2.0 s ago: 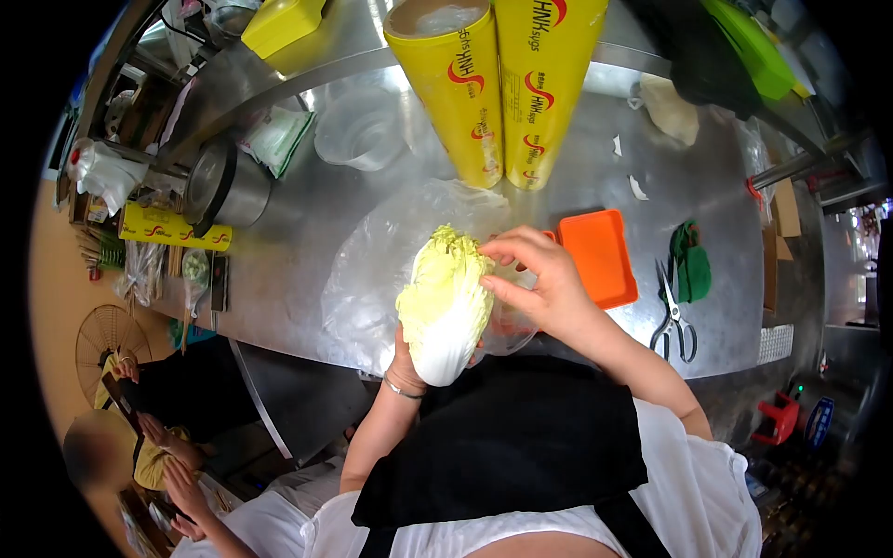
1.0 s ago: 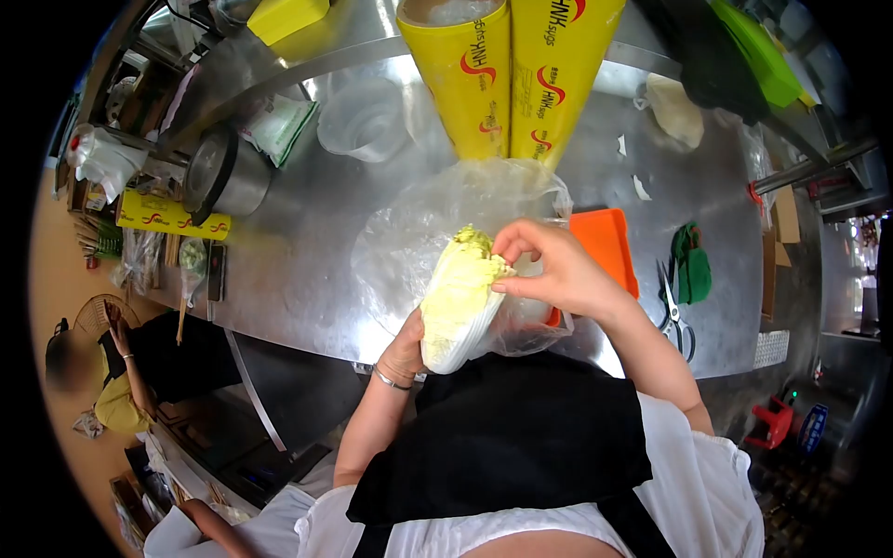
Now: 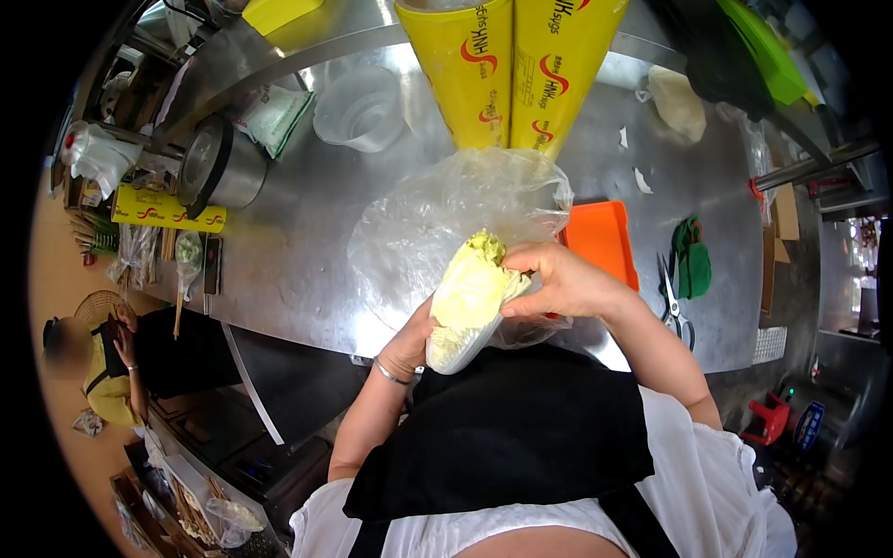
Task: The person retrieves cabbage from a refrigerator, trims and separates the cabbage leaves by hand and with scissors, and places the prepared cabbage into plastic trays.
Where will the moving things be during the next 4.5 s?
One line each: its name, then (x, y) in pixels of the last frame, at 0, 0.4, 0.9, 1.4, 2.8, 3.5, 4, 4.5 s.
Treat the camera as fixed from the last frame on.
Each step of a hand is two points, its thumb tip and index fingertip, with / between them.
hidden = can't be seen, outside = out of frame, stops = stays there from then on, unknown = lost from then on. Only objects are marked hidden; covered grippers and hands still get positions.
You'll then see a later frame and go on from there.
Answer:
napa cabbage head: (467, 301) (466, 295) (446, 276) (331, 262) (327, 248) stops
cabbage leaf: hidden (509, 288) (497, 294) (534, 240) (534, 225) (477, 250) (428, 235) (418, 232)
metal scissors: (674, 307) (674, 307) (674, 307) (674, 307) (676, 314) (585, 270) (513, 233) (490, 221)
left hand: (442, 316)/(470, 279) (442, 309)/(474, 273) (415, 291)/(453, 273) (323, 261)/(334, 248) (515, 281)/(512, 253) (461, 298)/(465, 269) (415, 271)/(419, 249) (406, 269)/(409, 249)
right hand: (507, 315)/(499, 287) (506, 309)/(502, 288) (511, 317)/(501, 292) (565, 240)/(560, 215) (670, 351)/(683, 324) (576, 312)/(569, 267) (506, 262)/(505, 222) (492, 252)/(494, 226)

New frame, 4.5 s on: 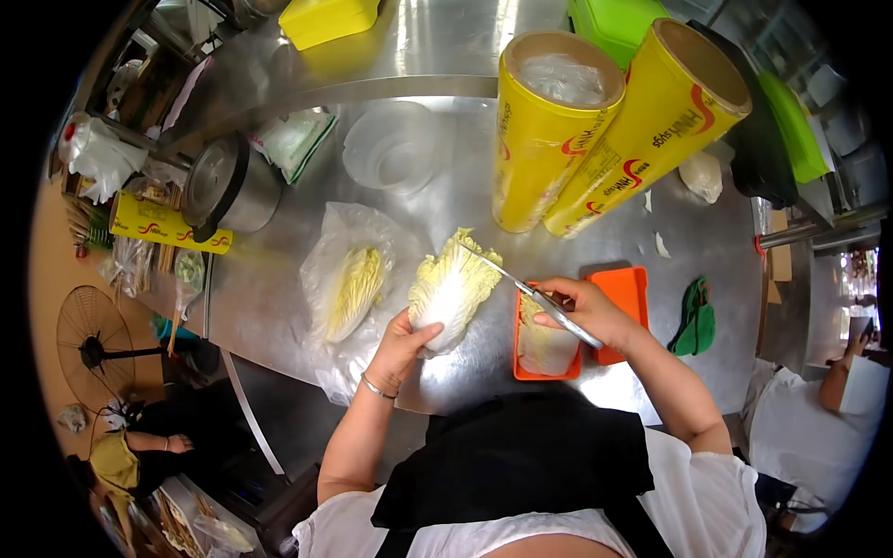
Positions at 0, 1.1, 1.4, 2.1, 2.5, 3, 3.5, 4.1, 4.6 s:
cabbage leaf: (452, 290) (460, 303) (454, 306) (477, 330) (469, 315) (466, 346) (495, 329) (547, 328) (544, 324)
metal scissors: (537, 296) (546, 302) (556, 301) (540, 300) (675, 347) (670, 356) (671, 361) stops
left hand: (439, 328)/(442, 305) (441, 343)/(447, 325) (434, 342)/(440, 324) (455, 361)/(464, 332) (465, 354)/(468, 328) (437, 362)/(445, 357) (496, 366)/(492, 344) (538, 361)/(533, 341) (527, 370)/(501, 328)
right hand: (534, 323)/(531, 292) (550, 325)/(544, 306) (563, 319)/(555, 304) (542, 318)/(535, 308) (663, 355)/(674, 333) (660, 384)/(677, 358) (669, 382)/(684, 364) (557, 335)/(568, 293) (543, 324)/(544, 288)

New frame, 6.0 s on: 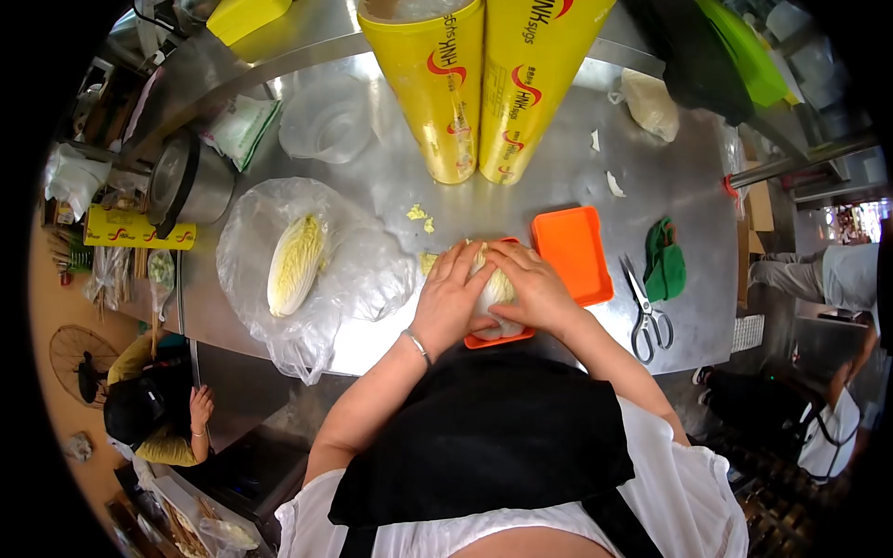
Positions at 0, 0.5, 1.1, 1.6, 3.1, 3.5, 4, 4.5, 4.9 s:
left hand: (487, 319)/(493, 258) (492, 331)/(492, 270) (495, 324)/(484, 264) (495, 321)/(484, 264) (476, 328)/(467, 291) (490, 325)/(475, 286) (504, 331)/(488, 288) (486, 313)/(471, 279) (482, 306)/(470, 281)
right hand: (498, 306)/(493, 251) (500, 319)/(490, 263) (513, 305)/(516, 267) (510, 303)/(513, 268) (506, 310)/(504, 277) (517, 306)/(514, 274) stops

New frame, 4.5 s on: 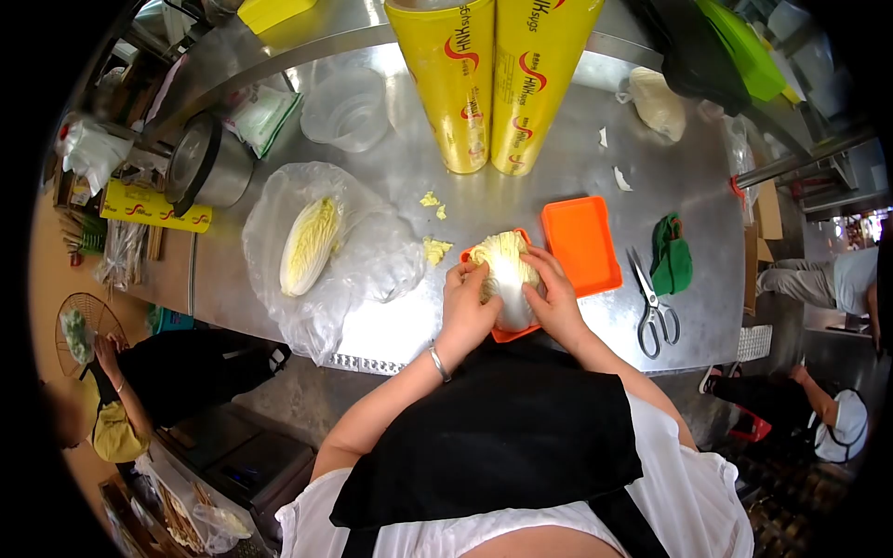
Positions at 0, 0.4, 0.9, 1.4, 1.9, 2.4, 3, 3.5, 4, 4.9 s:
napa cabbage head: (308, 246) (308, 246) (308, 246) (308, 246) (308, 246) (309, 238) (266, 243) (340, 244) stops
cabbage leaf: hidden hidden hidden hidden hidden hidden hidden hidden (348, 241) (366, 249)
clear plastic bag: (328, 257) (328, 257) (328, 257) (328, 257) (328, 257) (328, 257) (367, 238) (378, 205) stops
left hand: (494, 297)/(480, 265) (490, 289)/(479, 267) (514, 298)/(507, 254) (505, 287)/(494, 249) (495, 275)/(493, 239) (315, 268)/(279, 240) (237, 261)/(278, 242) (301, 257)/(341, 234) (311, 258)/(345, 238) (342, 279)/(328, 228)
right hand: (526, 289)/(524, 258) (526, 289)/(523, 258) (517, 296)/(510, 264) (517, 277)/(516, 252) (523, 309)/(520, 278) (505, 317)/(497, 293) (356, 311)/(336, 283) (338, 230)/(353, 192) (339, 232)/(356, 203) (374, 243)/(377, 208)

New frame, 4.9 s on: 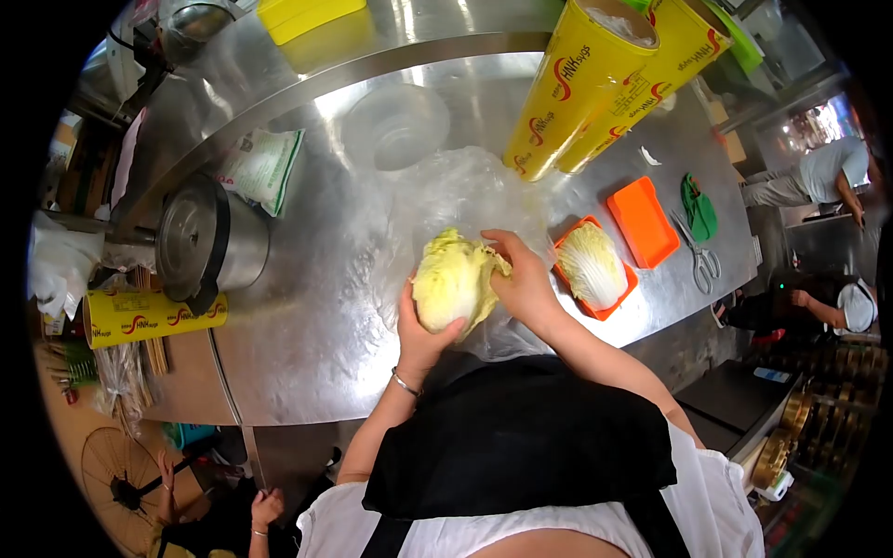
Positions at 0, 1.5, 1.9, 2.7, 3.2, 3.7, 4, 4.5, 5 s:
napa cabbage head: (449, 283) (390, 283) (391, 278) (351, 282) stops
cabbage leaf: (490, 280) (502, 285) (517, 296) (602, 304) (633, 249) (665, 202) (674, 205) (684, 214) (673, 215)
metal scissors: (698, 252) (698, 252) (698, 252) (698, 252) (691, 251) (715, 242) (716, 229) (726, 224) (733, 219)
left hand: (464, 321)/(414, 272) (406, 283)/(375, 276) (405, 272)/(373, 278) (588, 323)/(581, 299) (635, 267)/(624, 252) (662, 207)/(653, 198) (676, 213)/(665, 204) (690, 223)/(675, 222) (677, 220)/(665, 218)
right hand: (496, 272)/(488, 235) (522, 273)/(525, 263) (552, 276)/(559, 268) (638, 286)/(625, 258) (704, 277)/(705, 259) (710, 258)/(696, 245) (706, 243)/(690, 234) (707, 244)/(695, 239) (707, 239)/(698, 234)

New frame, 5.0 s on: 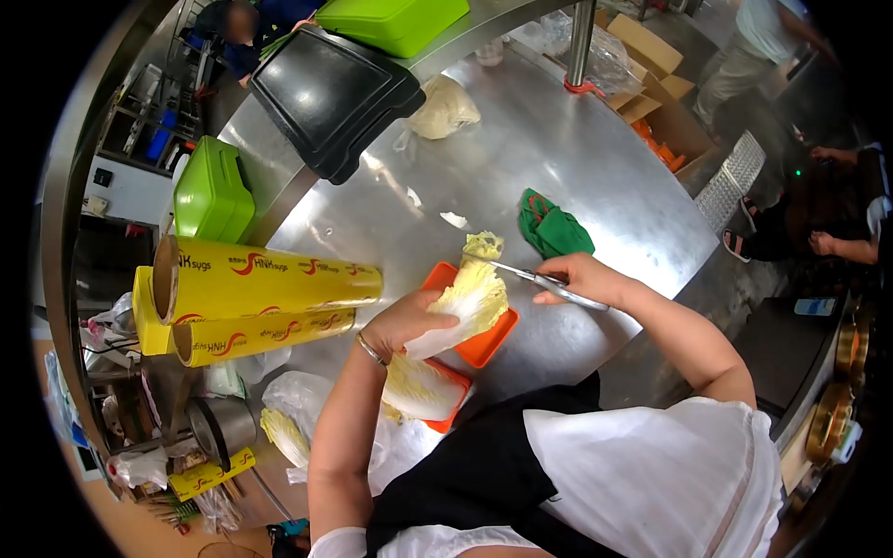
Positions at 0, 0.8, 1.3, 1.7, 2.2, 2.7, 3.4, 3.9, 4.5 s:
cabbage leaf: (465, 307) (465, 297) (456, 330) (421, 307) (385, 306) (396, 309) (414, 309) (431, 274) (403, 270)
metal scissors: (537, 279) (578, 338) (578, 338) (578, 338) (561, 310) (530, 380) (540, 392) (575, 363) (544, 351)
left hand: (457, 321)/(463, 310) (469, 358)/(428, 311) (352, 329)/(433, 287) (399, 300)/(388, 277) (360, 306)/(346, 286) (365, 307)/(347, 284) (390, 293)/(373, 269) (408, 258)/(396, 232) (376, 275)/(361, 251)
right hand: (536, 304)/(540, 288) (476, 307)/(468, 284) (503, 373)/(495, 373) (549, 292)/(543, 271) (573, 327)/(572, 291) (547, 378)/(541, 336) (573, 382)/(553, 361) (590, 363)/(570, 339) (532, 363)/(528, 319)

